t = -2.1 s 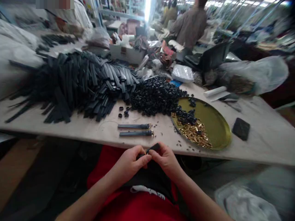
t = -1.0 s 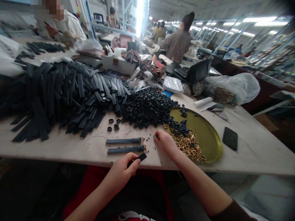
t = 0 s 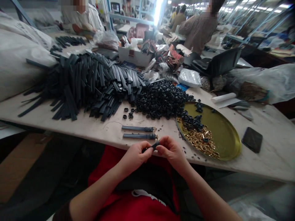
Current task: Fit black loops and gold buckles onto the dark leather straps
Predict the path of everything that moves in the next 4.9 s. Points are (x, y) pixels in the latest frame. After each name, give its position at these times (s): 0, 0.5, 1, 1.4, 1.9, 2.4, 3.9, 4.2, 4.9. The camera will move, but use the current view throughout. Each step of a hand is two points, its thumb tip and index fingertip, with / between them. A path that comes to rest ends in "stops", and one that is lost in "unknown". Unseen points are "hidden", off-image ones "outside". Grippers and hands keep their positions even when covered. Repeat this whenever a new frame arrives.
dark leather strap: (150, 147) (146, 147) (145, 151) (148, 154) (147, 156) (141, 130) (130, 131) stops
small black loop: (156, 145) (151, 145) (152, 153) (152, 154) (147, 139) (144, 129) hidden hidden hidden
left hand: (153, 149)/(152, 155) (149, 147)/(151, 140) (149, 151)/(145, 148) (151, 159)/(150, 155) (150, 159)/(152, 154) (145, 133)/(143, 135) (142, 141)/(139, 144) (139, 140)/(143, 136) (144, 142)/(148, 138)
right hand: (156, 147)/(160, 146) (152, 143)/(153, 143) (153, 150)/(148, 152) (154, 148)/(158, 150) (151, 156)/(149, 155) (148, 130)/(146, 129) (161, 126)/(160, 131) (166, 118)/(165, 117) (160, 117)/(158, 112)

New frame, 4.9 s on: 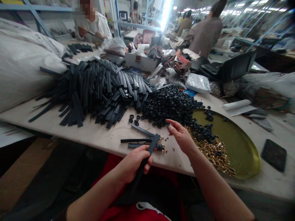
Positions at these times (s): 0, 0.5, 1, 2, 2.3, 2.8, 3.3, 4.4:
dark leather strap: (144, 163) (151, 165) (155, 159) (156, 158) (159, 154) (150, 151) (153, 153) (157, 168)
small black loop: (168, 126) (167, 148) (164, 152) hidden hidden hidden hidden hidden
gold buckle: hidden hidden hidden (189, 137) (167, 165) (159, 157) (161, 152) (155, 170)
left hand: (151, 155)/(155, 150) (154, 164)/(159, 160) (155, 159)/(155, 167) (156, 157)/(155, 164) (166, 160)/(163, 161) (156, 154)/(156, 155) (153, 155)/(153, 162) (157, 172)/(155, 177)
right hand: (168, 127)/(166, 121) (169, 148)/(169, 147) (165, 153)/(165, 148) (192, 139)/(191, 140) (166, 164)/(166, 163) (158, 166)/(153, 149) (163, 154)/(162, 150) (160, 168)/(160, 169)

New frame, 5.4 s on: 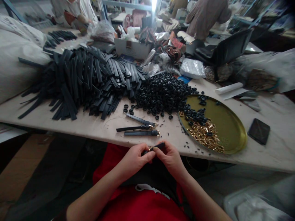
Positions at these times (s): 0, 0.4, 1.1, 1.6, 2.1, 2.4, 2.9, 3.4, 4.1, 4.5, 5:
dark leather strap: (155, 148) (154, 145) (152, 130) (147, 137) (148, 144) (146, 143) (146, 146) (147, 148) (145, 147) (144, 142) (154, 146)
gold buckle: (151, 149) (151, 145) (151, 127) (150, 133) (149, 138) (148, 142) (148, 144) (150, 147) hidden hidden hidden
small black loop: hidden hidden (163, 121) (156, 135) (154, 141) (152, 141) (151, 144) (155, 145) (150, 144) (150, 140) (157, 144)
left hand: (155, 153)/(150, 158) (157, 148)/(155, 141) (153, 131)/(154, 135) (149, 139)/(150, 142) (152, 143)/(155, 146) (148, 144)/(150, 136) (148, 148)/(150, 140) (149, 150)/(153, 142) (150, 148)/(152, 147) (147, 142)/(149, 143) (154, 147)/(155, 149)
right hand: (154, 149)/(157, 150) (162, 138)/(157, 145) (162, 124)/(161, 121) (158, 137)/(155, 132) (156, 142)/(154, 138) (154, 140)/(152, 138) (152, 145)/(150, 144) (159, 143)/(156, 144) (153, 146)/(152, 146) (158, 146)/(157, 148) (160, 140)/(159, 146)

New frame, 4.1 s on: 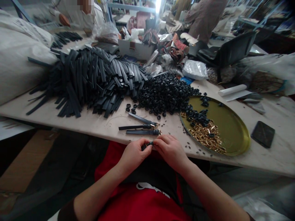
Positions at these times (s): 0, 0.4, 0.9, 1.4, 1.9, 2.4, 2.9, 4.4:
dark leather strap: (147, 145) (146, 141) (155, 144) (149, 146) (149, 152) (150, 154) (151, 158) (151, 147)
gold buckle: hidden hidden hidden hidden (154, 151) (161, 152) hidden (154, 146)
small black loop: (151, 143) (151, 138) (158, 143) (155, 146) (154, 155) (153, 154) hidden hidden
left hand: (151, 147)/(153, 146) (149, 140)/(150, 141) (155, 145)/(157, 147) (154, 146)/(151, 143) (153, 153)/(154, 147) (150, 157)/(150, 154) (152, 162)/(153, 157) (150, 152)/(151, 157)
right hand: (155, 145)/(154, 145) (159, 144)/(159, 147) (162, 139)/(160, 145) (157, 145)/(154, 145) (155, 156)/(152, 149) (155, 155)/(162, 154) (155, 159)/(153, 158) (154, 149)/(150, 144)

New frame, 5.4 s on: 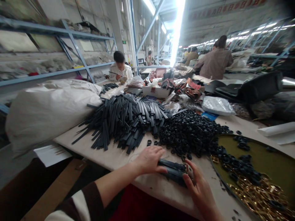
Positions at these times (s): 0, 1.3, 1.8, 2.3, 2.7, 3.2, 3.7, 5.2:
dark leather strap: (170, 170) (163, 162) stops
dark leather strap: hidden (177, 173) outside (172, 211) (168, 186) (183, 174) (202, 196) (192, 183)
dark strap with gold buckle: (174, 177) (164, 169) stops
small black loop: hidden hidden hidden hidden (188, 155) (194, 172) hidden hidden
left hand: (166, 170)/(166, 152) (154, 185)/(162, 184) outside (185, 189)/(193, 202) (177, 168)/(179, 172) (184, 176)/(182, 184) unknown
right hand: (184, 173)/(185, 160) (210, 177)/(205, 166) outside (207, 182)/(205, 186) (190, 154)/(192, 156) (193, 174)/(192, 171) (201, 201)/(199, 185) (270, 173)/(270, 166)

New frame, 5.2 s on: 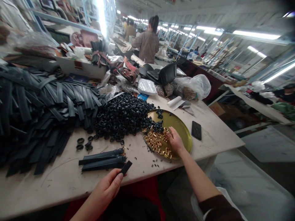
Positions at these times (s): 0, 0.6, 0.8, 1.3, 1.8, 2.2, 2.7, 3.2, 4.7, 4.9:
dark leather strap: (124, 169) (123, 175) (125, 181) (123, 180) (120, 179) (116, 171) (112, 175) (111, 176) (110, 170) (110, 168)
gold buckle: hidden hidden hidden (153, 138) (145, 139) (123, 170) (117, 181) (119, 167) hidden hidden
left hand: (123, 175)/(124, 179) (123, 182)/(124, 187) (124, 187)/(124, 193) (123, 184)/(123, 192) (120, 183)/(122, 188) (123, 175)/(123, 173) (117, 179)/(119, 180) (111, 179)/(117, 181) (110, 174)/(113, 176) (107, 169)/(108, 175)
right hand: (167, 133)/(168, 128) (161, 141)/(163, 134) (167, 154)/(168, 149) (153, 142)/(152, 138) (145, 140)/(144, 143) (122, 172)/(124, 169) (121, 183)/(121, 182) (120, 168)/(122, 163) (122, 147)/(123, 151) (122, 145)/(123, 145)

